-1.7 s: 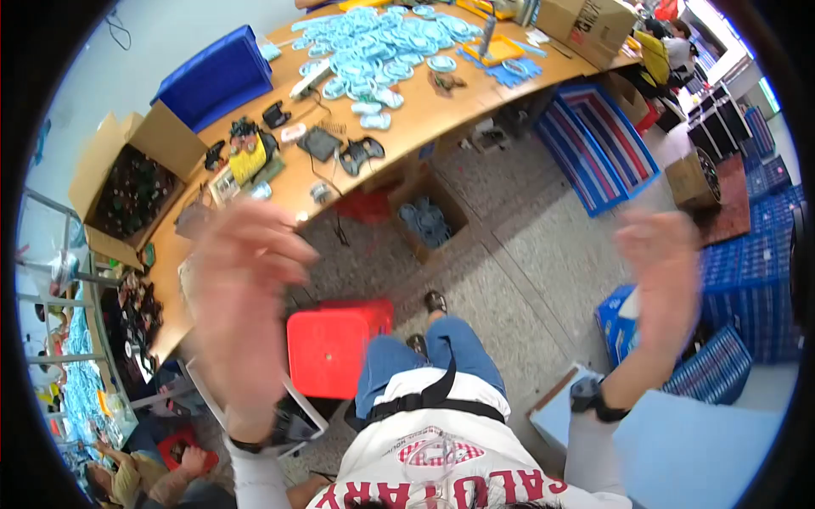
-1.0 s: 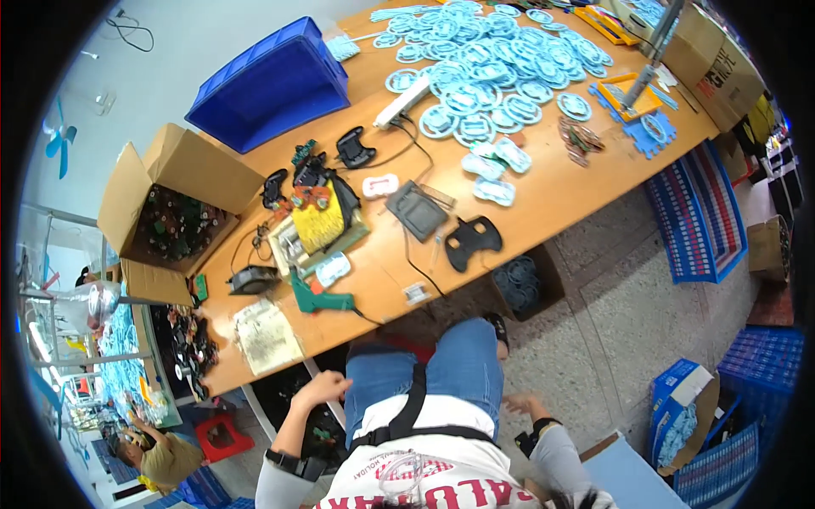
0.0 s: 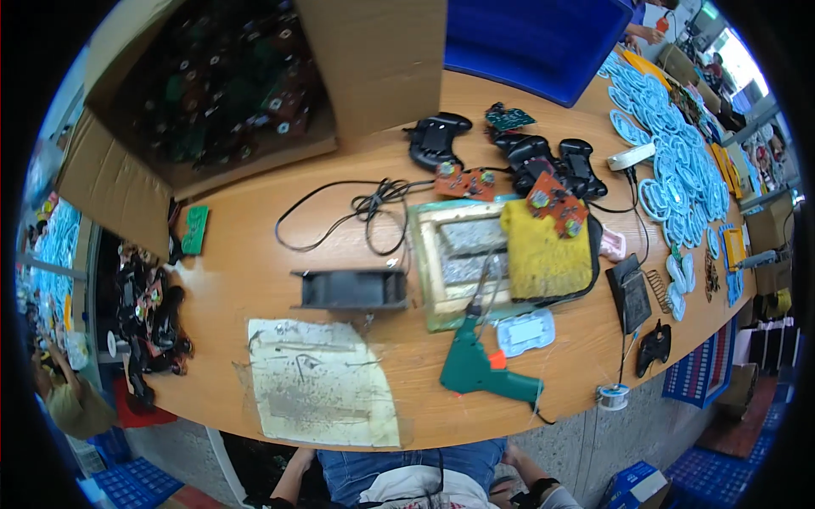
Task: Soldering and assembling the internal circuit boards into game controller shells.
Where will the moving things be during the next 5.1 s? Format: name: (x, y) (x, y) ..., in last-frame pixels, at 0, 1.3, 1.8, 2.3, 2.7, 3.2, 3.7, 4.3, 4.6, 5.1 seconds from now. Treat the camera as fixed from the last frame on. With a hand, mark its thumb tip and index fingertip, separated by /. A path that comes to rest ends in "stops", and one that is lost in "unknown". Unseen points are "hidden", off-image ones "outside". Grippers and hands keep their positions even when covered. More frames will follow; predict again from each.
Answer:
black controller shell: (535, 160) (535, 160) (535, 160) (535, 160) (543, 158) (601, 118) (622, 153) (696, 204) (518, 430) (355, 401)
orange and green circuit board: (556, 204) (556, 204) (556, 204) (556, 204) (556, 204) (575, 174) (577, 182) (628, 278) (441, 422) (302, 401)
left hand: (318, 436)/(323, 434) (284, 398)/(275, 384) (280, 397)/(272, 384) (284, 408)/(278, 393) (283, 407)/(278, 394) (284, 406)/(279, 394) (284, 405)/(280, 393) (452, 387)/(459, 333) (405, 421)/(415, 374) (302, 415)/(283, 391)
right hand: (500, 433)/(487, 437) outside unknown

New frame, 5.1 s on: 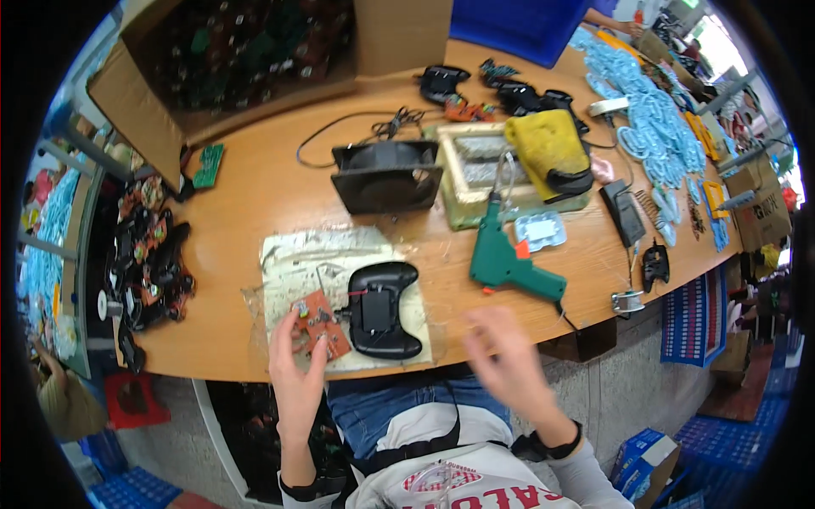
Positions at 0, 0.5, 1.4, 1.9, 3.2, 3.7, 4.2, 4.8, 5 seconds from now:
green soldering gun: (502, 258) (502, 256) (534, 334) (512, 352) (516, 350) (512, 322) (489, 315) (474, 315) (469, 314)
left hand: (318, 344)/(297, 315) (377, 357)/(375, 338) (384, 348)/(382, 341) unknown
right hand: (472, 343)/(470, 317) (520, 286)/(523, 232) (564, 372)/(529, 346) (538, 390)/(522, 373) (546, 403)/(524, 359) (536, 364)/(522, 347) (503, 360)/(504, 338) (487, 363)/(495, 335) (486, 360)/(496, 335)

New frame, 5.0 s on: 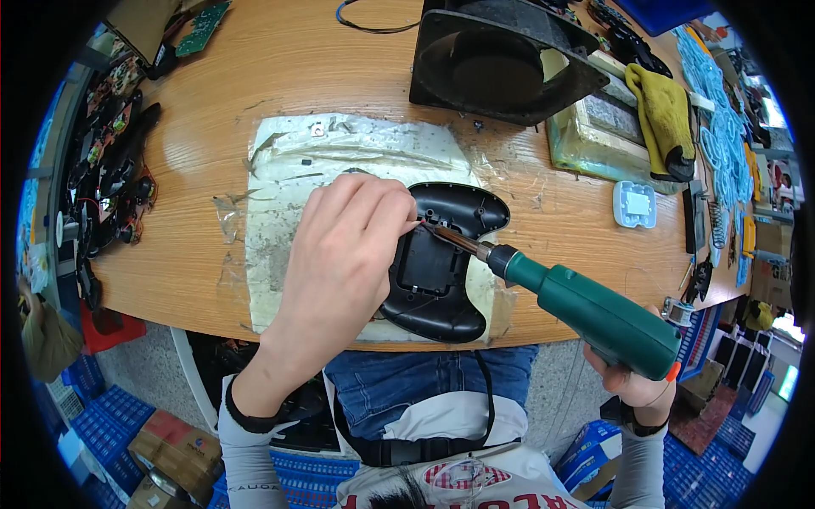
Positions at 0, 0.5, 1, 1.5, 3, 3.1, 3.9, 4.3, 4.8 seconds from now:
green soldering gun: (590, 312) (588, 317) (587, 317) (657, 319) (630, 268) (631, 266) (638, 269) (644, 270) (653, 273)
black controller shell: (438, 261) (438, 261) (438, 261) (438, 261) (438, 261) (438, 261) (438, 261) (442, 239) (334, 201)
orange and green circuit board: (328, 259) (328, 259) (328, 259) (328, 259) (66, 154) (75, 134) hidden hidden hidden
left hand: (396, 230)/(401, 218) (401, 229)/(404, 219) (402, 226)/(405, 215) (287, 242)/(280, 203) (79, 138)/(54, 152) (90, 114)/(62, 133) (387, 337)/(395, 290) (414, 309)/(411, 299) (345, 377)/(356, 398)
right hand: (605, 391)/(589, 335) (593, 400)/(578, 330) (586, 401)/(576, 328) (679, 397)/(623, 325) (654, 293)/(602, 281) (653, 291)/(604, 281) (652, 303)/(604, 283) (652, 297)/(610, 276) (656, 300)/(620, 280)

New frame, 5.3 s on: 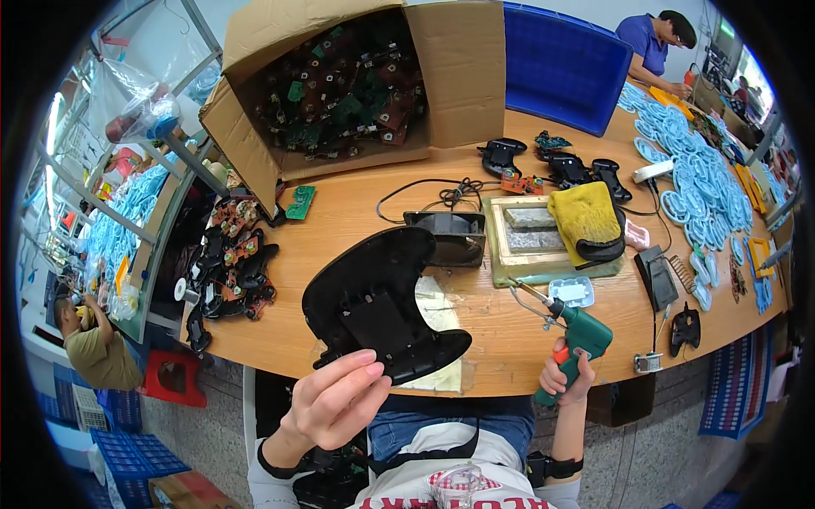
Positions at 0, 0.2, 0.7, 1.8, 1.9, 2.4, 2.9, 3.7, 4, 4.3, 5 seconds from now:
green soldering gun: (583, 333) (586, 334) (595, 339) (598, 349) (598, 347) (596, 348) (597, 345) (598, 336) (604, 333) (613, 348) (621, 367)
black controller shell: (379, 312) (388, 298) (529, 160) stops
black controller shell: (502, 157) (502, 157) (502, 157) (502, 157) (502, 157) (502, 157) (516, 153) (347, 234) (408, 401) (469, 396) (482, 378)
orange and green circuit board: (522, 185) (522, 185) (522, 185) (522, 185) (522, 185) (526, 188) (533, 109) (322, 95) (468, 329) (494, 307) (504, 307)
left hand: (373, 381)/(384, 386) (380, 366)/(390, 368) (525, 154)/(516, 150) (514, 184)/(527, 174) (522, 177)/(532, 169) (504, 197)/(517, 178) (527, 132)/(521, 120) (328, 123)/(338, 94) (459, 354)/(456, 319) (490, 327)/(482, 298) (458, 387)/(467, 356)
right hand: (590, 353)/(557, 348) (593, 354)/(559, 349) (602, 362)/(572, 352) (601, 370)/(575, 354) (600, 370)/(575, 354) (598, 370)/(572, 355) (599, 367)/(573, 351) (599, 357)/(572, 348) (604, 355)/(578, 345) (612, 370)/(585, 357) (616, 392)/(593, 375)

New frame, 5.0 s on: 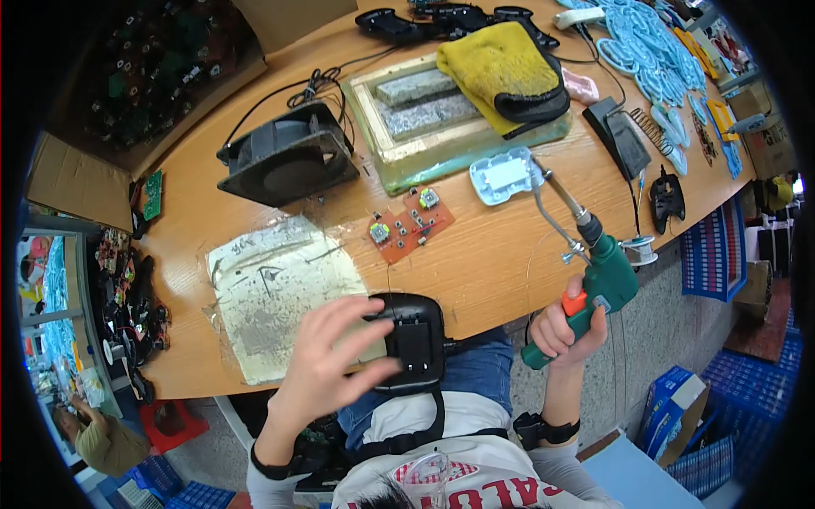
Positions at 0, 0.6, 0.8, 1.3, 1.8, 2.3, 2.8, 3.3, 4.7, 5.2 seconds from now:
green soldering gun: (606, 274) (602, 265) (603, 263) (611, 259) (600, 271) (600, 297) (586, 378) (592, 371) (582, 376) (565, 383)
black controller shell: (407, 341) (412, 306) (412, 305) (412, 305) (412, 305) (412, 305) (412, 305) (412, 305) (395, 302) (391, 300)
orange and green circuit board: (411, 224) (411, 224) (417, 222) (403, 216) (329, 311) (351, 269) (359, 284) (327, 330) (314, 318) (314, 318)
left hand: (384, 357)/(376, 316) (385, 352)/(395, 331) (375, 266)/(401, 245) (391, 215)/(407, 208) (323, 295)/(328, 271) (390, 312)/(402, 300) (403, 339)/(414, 331) (308, 314)/(318, 301) (404, 346)/(402, 339) (405, 345)/(405, 336)
right hand: (607, 310)/(569, 291) (605, 304)/(563, 281) (608, 302)/(567, 279) (612, 297)/(577, 277) (601, 312)/(563, 296) (599, 334)/(566, 319) (580, 414)/(563, 384) (578, 409)/(569, 394) (567, 416)/(563, 382) (542, 424)/(556, 384)

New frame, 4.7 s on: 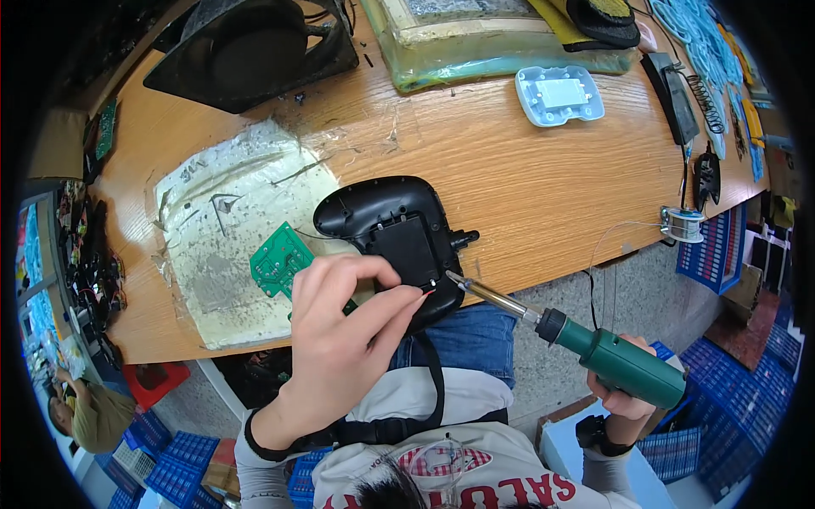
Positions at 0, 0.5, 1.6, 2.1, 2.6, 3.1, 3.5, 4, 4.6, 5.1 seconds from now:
green soldering gun: (618, 361) (605, 372) (593, 398) (601, 400) (599, 402) (620, 403) (701, 301) (653, 216) (630, 226) (638, 220)
black controller shell: (401, 247) (397, 243) (398, 242) (399, 242) (400, 243) (402, 242) (404, 242) (402, 245) (344, 265) (203, 230)
orange and green circuit board: (284, 262) (284, 262) (284, 262) (284, 262) (284, 262) (284, 262) (284, 262) (284, 262) (231, 273) (147, 302)
right hand: (598, 409)/(592, 362) (574, 421)/(589, 369) (563, 445)/(593, 384) (574, 430)/(600, 380) (573, 425)/(601, 387) (605, 424)/(611, 385) (677, 382)/(649, 309) (650, 281)/(602, 241) (630, 279)/(588, 247) (636, 273)/(597, 235)

